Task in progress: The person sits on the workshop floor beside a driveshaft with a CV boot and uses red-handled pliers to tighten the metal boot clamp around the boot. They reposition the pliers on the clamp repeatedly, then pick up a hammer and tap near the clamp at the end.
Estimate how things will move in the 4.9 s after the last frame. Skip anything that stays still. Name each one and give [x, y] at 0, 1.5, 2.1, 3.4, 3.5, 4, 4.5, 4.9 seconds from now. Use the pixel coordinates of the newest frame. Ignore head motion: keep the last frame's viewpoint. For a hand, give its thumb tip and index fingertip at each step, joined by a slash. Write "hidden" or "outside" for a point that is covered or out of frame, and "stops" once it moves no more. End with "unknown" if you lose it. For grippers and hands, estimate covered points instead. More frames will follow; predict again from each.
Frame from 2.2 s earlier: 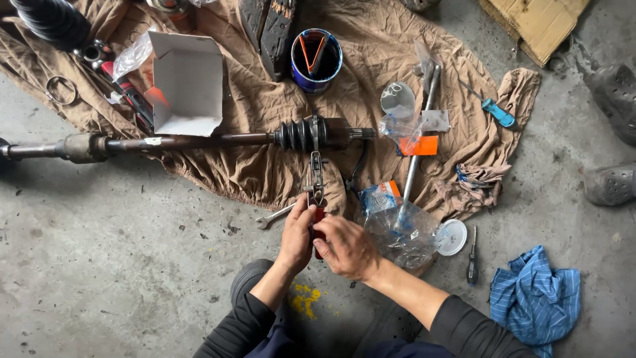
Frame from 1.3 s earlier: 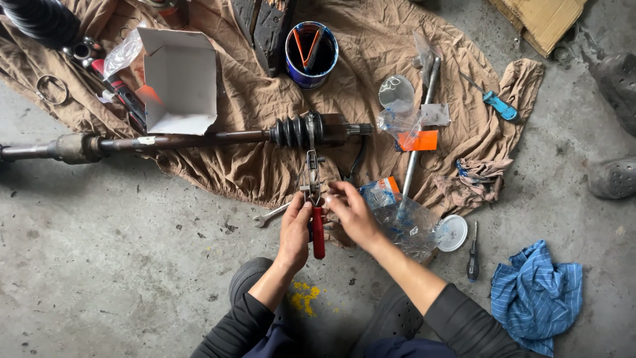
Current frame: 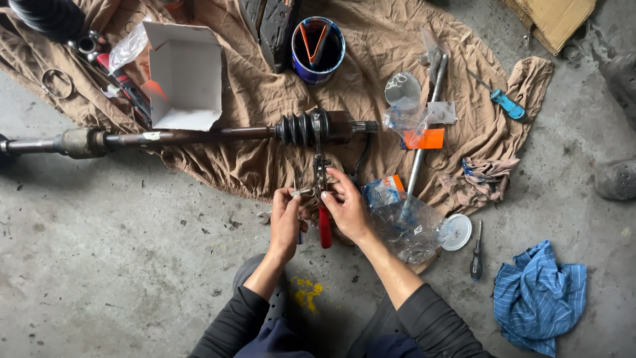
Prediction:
left hand: [298, 195]/[297, 193] [326, 197]/[313, 186] [321, 189]/[313, 193] [322, 183]/[325, 193] [324, 183]/[325, 191] [323, 185]/[319, 190] [324, 183]/[320, 188] [324, 181]/[325, 189]
right hand: [322, 195]/[328, 169] [323, 186]/[318, 192] [327, 184]/[320, 186] [328, 196]/[328, 193] [328, 195]/[326, 197] [327, 200]/[321, 196] [326, 196]/[323, 197] [325, 193]/[326, 200]

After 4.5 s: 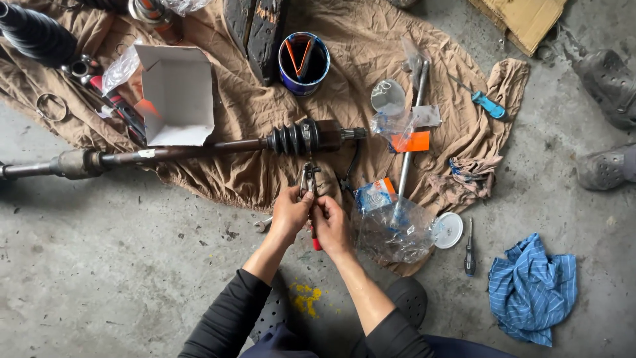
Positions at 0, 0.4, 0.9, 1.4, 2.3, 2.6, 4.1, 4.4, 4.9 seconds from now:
left hand: [310, 192]/[307, 197] [311, 190]/[312, 198] [309, 192]/[309, 200] [308, 193]/[308, 202] [311, 197]/[311, 203] [316, 196]/[312, 204] [314, 198]/[314, 202] [313, 197]/[312, 203] [309, 204]/[307, 210]

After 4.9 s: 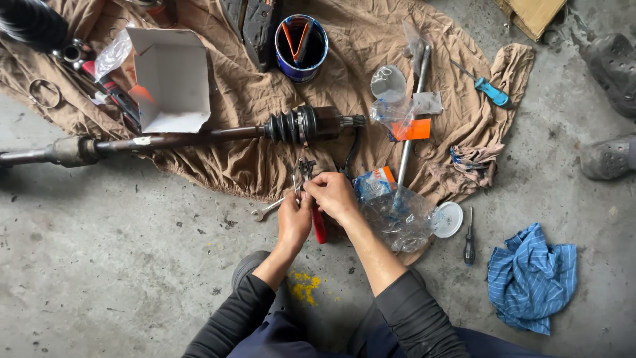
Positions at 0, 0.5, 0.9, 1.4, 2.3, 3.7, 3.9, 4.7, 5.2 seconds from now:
red-handled clamp pliers: [310, 196] [308, 184] [309, 180] [305, 177] [302, 169] [308, 191] stops
left hand: [309, 191]/[308, 197] [310, 189]/[303, 193] [315, 192]/[307, 191] [306, 186]/[303, 191] [304, 187]/[297, 186] [294, 186]/[299, 179] [298, 187]/[302, 179] [291, 186]/[286, 171] [298, 177]/[294, 172]

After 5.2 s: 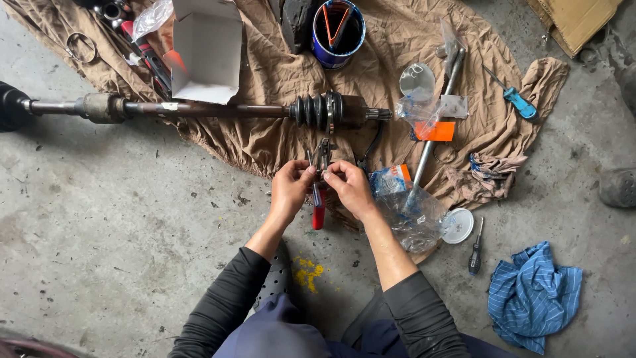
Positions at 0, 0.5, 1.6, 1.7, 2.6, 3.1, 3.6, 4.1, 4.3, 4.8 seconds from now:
red-handled clamp pliers: [320, 182] [320, 178] [322, 181] [322, 179] [321, 185] [321, 186] [317, 190] [312, 193] stops
left hand: [312, 168]/[309, 164] [309, 181]/[306, 179] [313, 168]/[316, 162] [313, 166]/[316, 162] [314, 178]/[313, 177] [314, 178]/[312, 179] [311, 184]/[311, 181] [305, 183]/[304, 183] stops
right hand: [326, 175]/[325, 174] [328, 172]/[328, 172] [326, 170]/[329, 169] [326, 168]/[329, 167] [324, 180]/[327, 179] [326, 176]/[327, 173] [320, 196]/[322, 175] [322, 186]/[320, 172] stops

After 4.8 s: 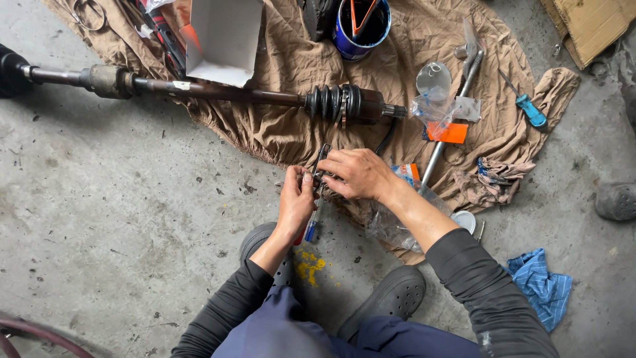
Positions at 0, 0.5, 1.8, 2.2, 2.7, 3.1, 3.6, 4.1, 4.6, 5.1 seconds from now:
left hand: [309, 173]/[308, 173] [306, 173]/[304, 172] [319, 184]/[311, 174] [318, 182]/[311, 172] [322, 186]/[316, 175] [313, 179]/[317, 171] [316, 176]/[316, 170] [314, 184]/[315, 178] stops
right hand: [326, 180]/[322, 168] [332, 182]/[315, 168] [332, 182]/[318, 169] [339, 164]/[333, 155] [327, 172]/[327, 158] [328, 168]/[331, 152] [327, 166]/[330, 145] [324, 179]/[326, 150] [325, 176]/[331, 148] [326, 174]/[332, 148]

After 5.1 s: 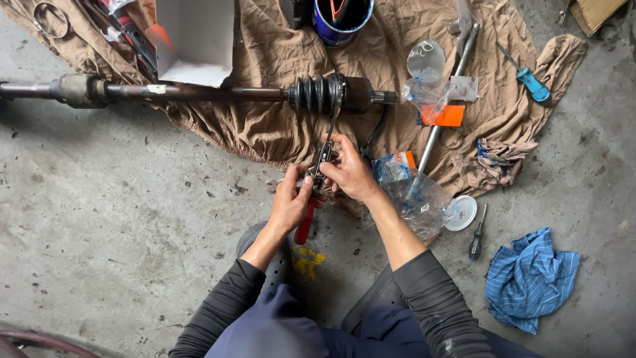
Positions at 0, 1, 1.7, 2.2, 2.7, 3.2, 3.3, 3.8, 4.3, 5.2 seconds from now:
red-handled clamp pliers: [317, 183] [322, 186] [320, 185] [321, 184] [323, 185] [324, 181] [326, 181] [327, 180] [325, 179] [326, 171]
left hand: [310, 176]/[310, 174] [315, 180]/[315, 178] [313, 174]/[315, 174] [315, 176]/[315, 175] [307, 173]/[320, 173] [309, 170]/[320, 170] [310, 169]/[321, 169] [330, 171]/[331, 173] [323, 173]/[327, 169] [330, 160]/[333, 165]
right hand: [320, 166]/[325, 137] [324, 172]/[326, 152] [333, 136]/[333, 138] [332, 139]/[335, 143] [335, 143]/[338, 145] [339, 122]/[339, 127] stops

